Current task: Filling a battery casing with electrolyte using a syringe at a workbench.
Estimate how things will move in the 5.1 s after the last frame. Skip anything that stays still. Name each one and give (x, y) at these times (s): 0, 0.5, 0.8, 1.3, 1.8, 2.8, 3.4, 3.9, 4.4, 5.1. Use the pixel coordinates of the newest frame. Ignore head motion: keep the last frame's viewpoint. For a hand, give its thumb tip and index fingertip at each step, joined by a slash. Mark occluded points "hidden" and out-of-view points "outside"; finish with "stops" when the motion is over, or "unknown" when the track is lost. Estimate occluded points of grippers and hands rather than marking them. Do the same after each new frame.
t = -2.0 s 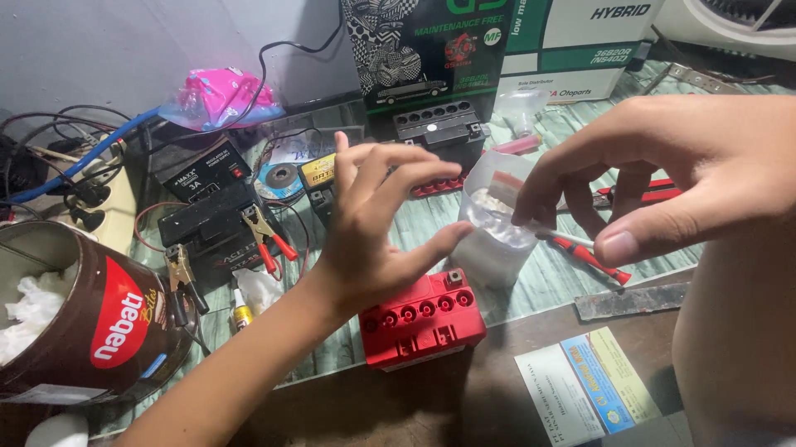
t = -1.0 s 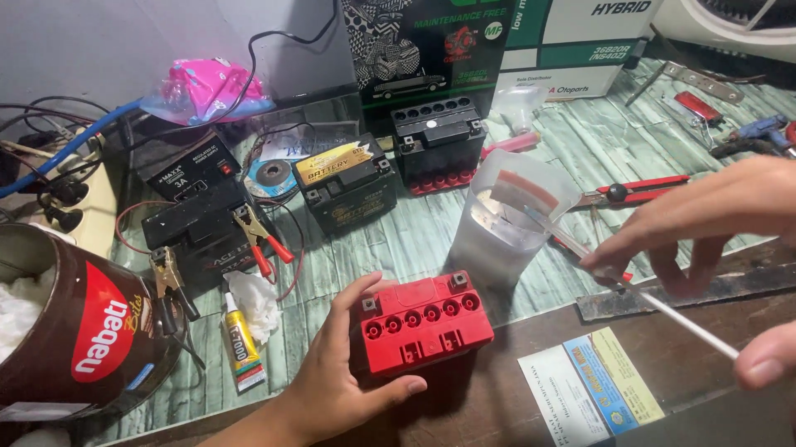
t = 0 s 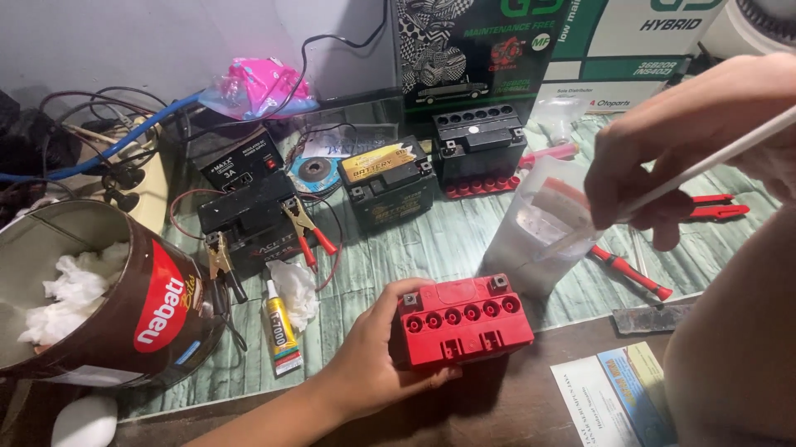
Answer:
thin syringe with white plunger: (634, 205) (539, 249) (525, 263) (529, 280) (526, 283) (522, 296) (520, 304) (514, 296) (508, 289) (508, 280)
right hand: (795, 109)/(675, 211) (567, 165)/(523, 280) (525, 199)/(496, 296) (537, 252)/(503, 304) (537, 256)/(500, 294) (535, 296)/(526, 325) (531, 308)/(514, 324) (523, 284)/(532, 316) (512, 279)/(518, 308) (495, 277)/(524, 305)

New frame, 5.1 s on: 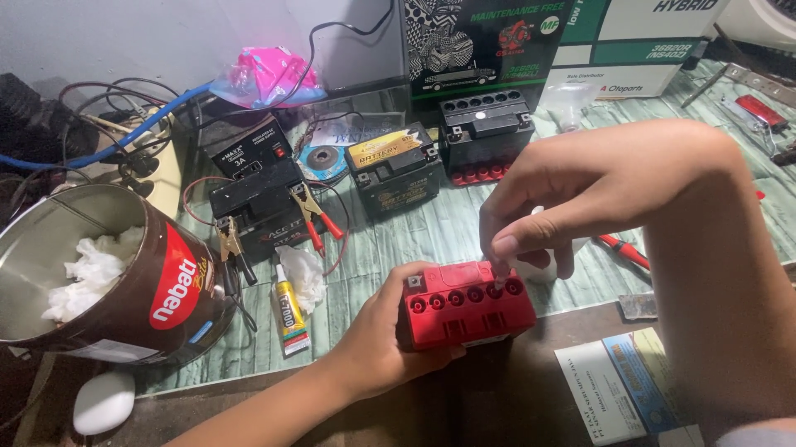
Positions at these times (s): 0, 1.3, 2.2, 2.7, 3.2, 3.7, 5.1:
thin syringe with white plunger: (507, 257) (510, 256) (644, 139) (605, 162) (594, 158) (564, 157) (571, 144)
left hand: (462, 357)/(440, 270) (461, 357)/(439, 272) (463, 356)/(435, 273) (478, 358)/(454, 258) (627, 310)/(625, 181) (605, 290)/(587, 156) (600, 256)/(579, 150)
right hand: (495, 253)/(525, 283) (493, 253)/(528, 282) (755, 102)/(718, 124) (656, 168)/(668, 160) (589, 141)/(666, 150) (574, 129)/(645, 149) (575, 115)/(633, 141)

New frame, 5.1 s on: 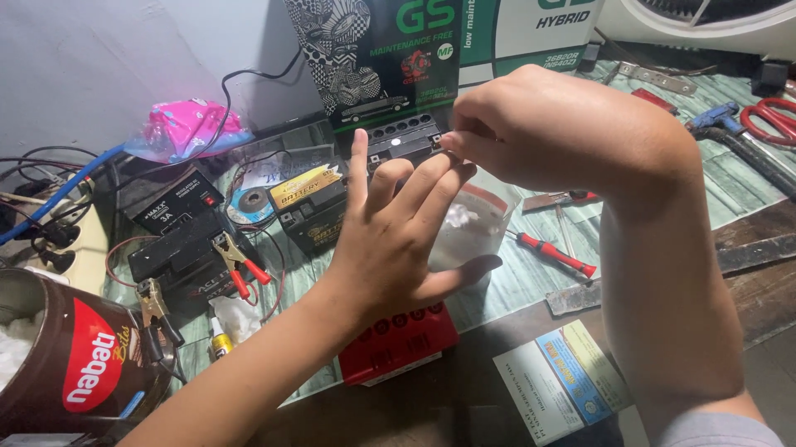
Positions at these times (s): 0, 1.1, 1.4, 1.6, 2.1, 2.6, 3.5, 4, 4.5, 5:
thin syringe with white plunger: (454, 168) (456, 175) (458, 175) (454, 178) (456, 171) (447, 177) (458, 223) (534, 250) (556, 269) (575, 258)
left hand: (497, 268)/(461, 173) (495, 278)/(461, 192) (494, 277)/(462, 194) (491, 277)/(464, 191) (484, 262)/(450, 193) (440, 200)/(441, 188) (382, 258)/(390, 212) (348, 372)/(361, 290) (393, 389)/(364, 304) (396, 388)/(366, 305)
right hand: (452, 141)/(507, 158) (450, 120)/(520, 134) (451, 117)/(525, 126) (448, 121)/(509, 138) (465, 114)/(524, 125) (460, 109)/(508, 116) (485, 225)/(437, 223) (630, 301)/(512, 244) (679, 361)/(546, 252) (692, 345)/(562, 244)

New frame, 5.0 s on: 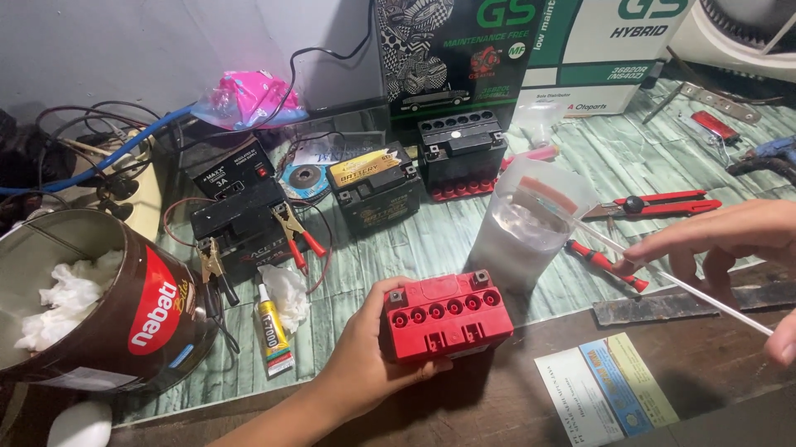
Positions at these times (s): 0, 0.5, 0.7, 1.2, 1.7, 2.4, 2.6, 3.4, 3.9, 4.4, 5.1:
thin syringe with white plunger: (647, 264) (657, 166) (597, 190) (521, 222) (490, 269) (483, 274) (488, 274) (492, 273) (497, 279) stops
right hand: (777, 362)/(628, 250) (728, 141)/(703, 171) (675, 126)/(624, 206) (580, 108)/(492, 198) (503, 241)/(462, 286) (517, 260)/(470, 290) (521, 249)/(475, 292) (527, 241)/(476, 264) (525, 254)/(482, 281) (514, 256)/(478, 284) (503, 269)/(481, 300)

